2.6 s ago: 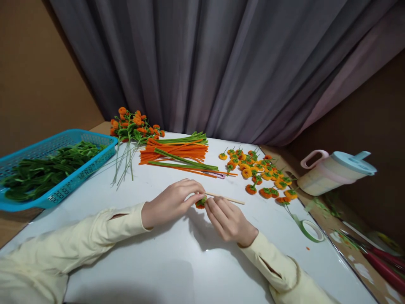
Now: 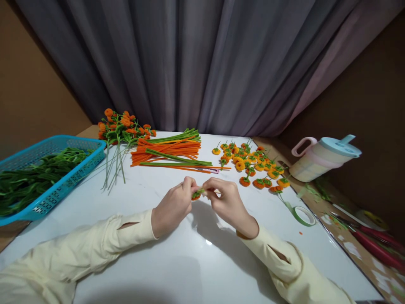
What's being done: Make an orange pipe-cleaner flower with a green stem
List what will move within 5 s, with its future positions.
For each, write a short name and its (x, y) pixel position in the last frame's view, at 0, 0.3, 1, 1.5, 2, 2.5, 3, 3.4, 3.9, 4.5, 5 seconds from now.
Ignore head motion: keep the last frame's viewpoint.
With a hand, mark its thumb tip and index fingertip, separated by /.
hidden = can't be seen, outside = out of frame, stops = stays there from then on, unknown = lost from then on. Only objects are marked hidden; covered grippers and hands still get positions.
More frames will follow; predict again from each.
orange pipe-cleaner flower with green stem: (197, 194) (200, 197) (200, 191) (201, 198) (204, 201) stops
left hand: (191, 189)/(194, 192) (192, 192)/(197, 194) (199, 187)/(203, 187) (202, 190)/(199, 191) (204, 197)/(201, 199) (205, 196)/(202, 202) (206, 195)/(203, 200) (200, 205)/(209, 202) (199, 201)/(208, 202) (200, 198)/(205, 193) (205, 195)/(209, 195)
right hand: (206, 190)/(201, 196) (202, 194)/(202, 195) (210, 189)/(209, 192) (213, 193)/(211, 194) (213, 210)/(209, 207) (211, 210)/(207, 205) (213, 206)/(207, 200) (212, 208)/(208, 204) (213, 206)/(206, 201) (219, 207)/(209, 200) (216, 205)/(211, 195)

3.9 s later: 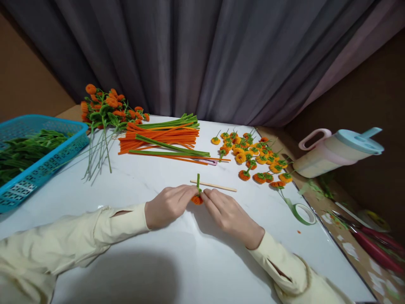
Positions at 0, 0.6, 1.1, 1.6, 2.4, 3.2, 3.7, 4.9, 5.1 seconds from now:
left hand: (192, 197)/(202, 197) (193, 194)/(199, 188) (199, 191)/(204, 189) (198, 195)/(200, 187) (196, 202)/(207, 196) (197, 197)/(205, 191) (197, 202)/(205, 199) (209, 192)/(209, 192) (208, 190)/(209, 189)
right hand: (207, 203)/(199, 197) (213, 204)/(203, 196) (210, 202)/(205, 191) (211, 193)/(205, 195) (211, 197)/(208, 204) (206, 191)/(205, 196) (209, 198)/(204, 203) (212, 195)/(209, 199) (209, 195)/(211, 197)

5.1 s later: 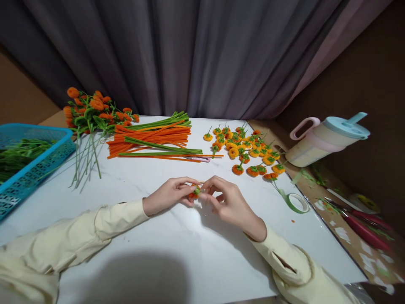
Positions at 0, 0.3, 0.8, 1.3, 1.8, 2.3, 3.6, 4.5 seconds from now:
orange pipe-cleaner flower with green stem: (194, 194) (195, 194) (195, 193) (196, 195) (194, 194) (198, 201) (202, 196) (210, 178)
left hand: (200, 187)/(201, 187) (199, 188)/(200, 188) (199, 188)/(200, 186) (199, 192)/(202, 188) (197, 188)/(205, 186) (199, 199)/(201, 188) (199, 196)/(198, 193) (207, 170)/(209, 175)
right hand: (201, 193)/(203, 195) (201, 190)/(202, 198) (198, 189)/(202, 200) (207, 193)/(202, 195) (199, 197)/(201, 200) (210, 193)/(200, 195) (208, 192)/(207, 194) (218, 178)/(214, 179)

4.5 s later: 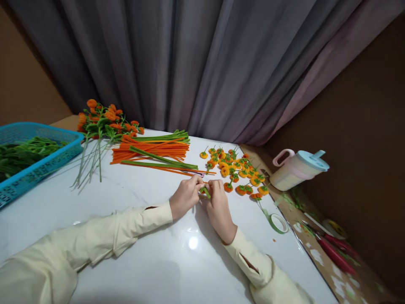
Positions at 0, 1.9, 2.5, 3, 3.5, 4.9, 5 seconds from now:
orange pipe-cleaner flower with green stem: (203, 191) (173, 211) (178, 210) (178, 212) (178, 213) stops
red-handled pliers: (330, 247) (332, 248) hidden hidden (226, 274) (192, 243) (192, 243)
left hand: (201, 184)/(202, 188) (189, 202)/(183, 210) (188, 201)/(186, 207) (189, 201)/(187, 211) (187, 195)/(184, 210) (187, 193)/(182, 214) (187, 193)/(182, 214)
right hand: (211, 192)/(206, 192) (319, 243)/(333, 242) unknown

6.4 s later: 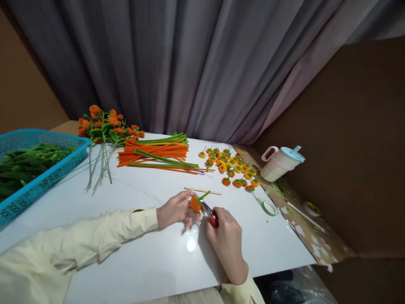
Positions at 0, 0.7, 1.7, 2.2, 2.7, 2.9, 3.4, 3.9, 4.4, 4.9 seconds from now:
orange pipe-cleaner flower with green stem: (196, 203) (171, 175) (178, 176) (182, 177) (181, 178) (181, 178) (183, 176) (171, 185) (173, 181) (185, 181)
red-handled pliers: (211, 215) (182, 183) (194, 182) (193, 183) (191, 182) (191, 182) (193, 181) (186, 189) (186, 187) (195, 183)
left hand: (193, 191)/(199, 199) (195, 186)/(194, 189) (175, 181)/(191, 173) (182, 181)/(191, 174) (183, 181)/(189, 175) (185, 181)/(191, 174) (187, 182)/(193, 173) (197, 209)/(204, 180) (196, 200)/(200, 182) (179, 185)/(188, 173)
right hand: (216, 219)/(211, 218) (186, 191)/(180, 190) (198, 181)/(197, 180) (194, 183)/(195, 182) (195, 184)/(194, 183) (195, 182)/(194, 181) (196, 180)/(196, 179) (186, 189)/(186, 190) (186, 189)/(186, 188) (196, 185)/(193, 183)

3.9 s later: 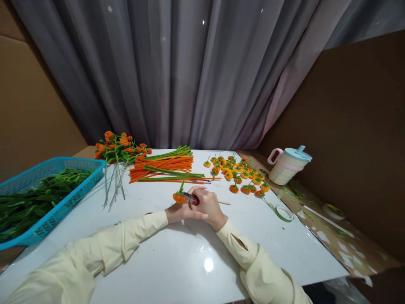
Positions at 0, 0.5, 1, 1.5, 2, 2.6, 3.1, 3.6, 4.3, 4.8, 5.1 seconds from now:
orange pipe-cleaner flower with green stem: (179, 197) (180, 192) (192, 191) (188, 194) (194, 193) (195, 217) (194, 230) (194, 225) (197, 223) (200, 222) (200, 219)
red-handled pliers: (192, 198) (193, 196) (201, 192) (267, 184) (321, 220) (322, 229) stops
left hand: (206, 218)/(209, 188) (204, 209)/(207, 191) (187, 195)/(194, 183) (189, 197)/(195, 187) (197, 198)/(201, 192) (201, 230)/(209, 218) (201, 249)/(207, 243) (202, 239)/(209, 242) (199, 228)/(211, 227) (201, 226)/(203, 231) (201, 221)/(201, 231)
right hand: (194, 199)/(194, 200) (194, 199)/(193, 199) (204, 195)/(200, 193) (258, 183)/(257, 190) (317, 220)/(325, 225) (234, 223)/(235, 214) (200, 220)/(197, 226) (196, 228)/(191, 234) (201, 233)/(201, 215) (203, 226)/(198, 219) (204, 222)/(198, 218)

